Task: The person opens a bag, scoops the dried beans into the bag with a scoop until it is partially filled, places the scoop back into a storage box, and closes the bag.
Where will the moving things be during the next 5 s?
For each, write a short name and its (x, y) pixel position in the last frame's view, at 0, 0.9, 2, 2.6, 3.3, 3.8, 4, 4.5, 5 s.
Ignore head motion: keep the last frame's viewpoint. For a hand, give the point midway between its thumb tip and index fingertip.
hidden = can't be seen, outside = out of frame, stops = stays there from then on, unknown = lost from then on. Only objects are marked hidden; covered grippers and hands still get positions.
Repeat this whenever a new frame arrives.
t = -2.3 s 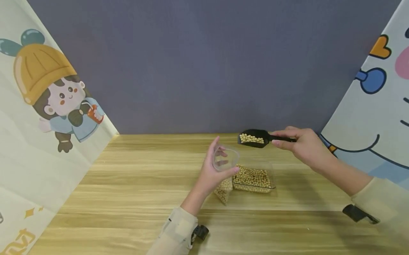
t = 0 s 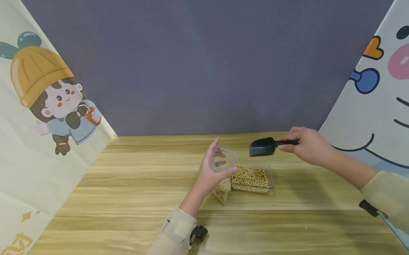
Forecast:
clear zip bag with beans: (222, 177) (222, 176) (222, 176) (220, 177) (221, 177) (217, 174) (218, 173) stops
black plastic scoop: (269, 146) (258, 170) (253, 172) (254, 139) (237, 138) (265, 165) (259, 174) (258, 179) (268, 177)
clear storage box of beans: (252, 179) (252, 179) (252, 179) (252, 179) (252, 179) (252, 179) (252, 179) (251, 180) (261, 178)
left hand: (230, 152) (229, 152) (229, 152) (228, 152) (229, 151) (221, 148) (220, 146) (218, 142) (217, 143)
right hand: (280, 145) (267, 171) (263, 174) (267, 138) (253, 135) (272, 162) (265, 172) (264, 178) (276, 174)

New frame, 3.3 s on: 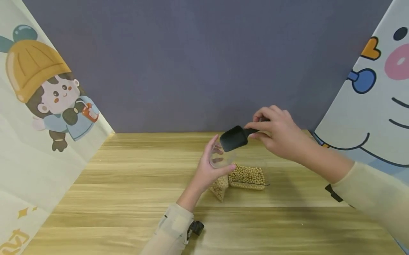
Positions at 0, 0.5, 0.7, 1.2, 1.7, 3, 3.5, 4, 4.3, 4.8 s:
clear zip bag with beans: (220, 174) (216, 172) (216, 171) (216, 167) (215, 169) (219, 175) (216, 180) (218, 177) (217, 178) (215, 181)
black plastic scoop: (240, 136) (264, 162) (258, 172) (258, 177) (267, 175) (280, 178) stops
clear storage box of beans: (248, 176) (248, 176) (248, 176) (249, 177) (259, 175) (255, 183) stops
left hand: (228, 149) (220, 146) (219, 144) (217, 140) (216, 141) (205, 158) (204, 163) (206, 163) (211, 164) (211, 165)
right hand: (252, 134) (270, 160) (263, 170) (262, 176) (274, 172) (221, 180) (234, 166) (238, 162) (222, 163) (214, 167)

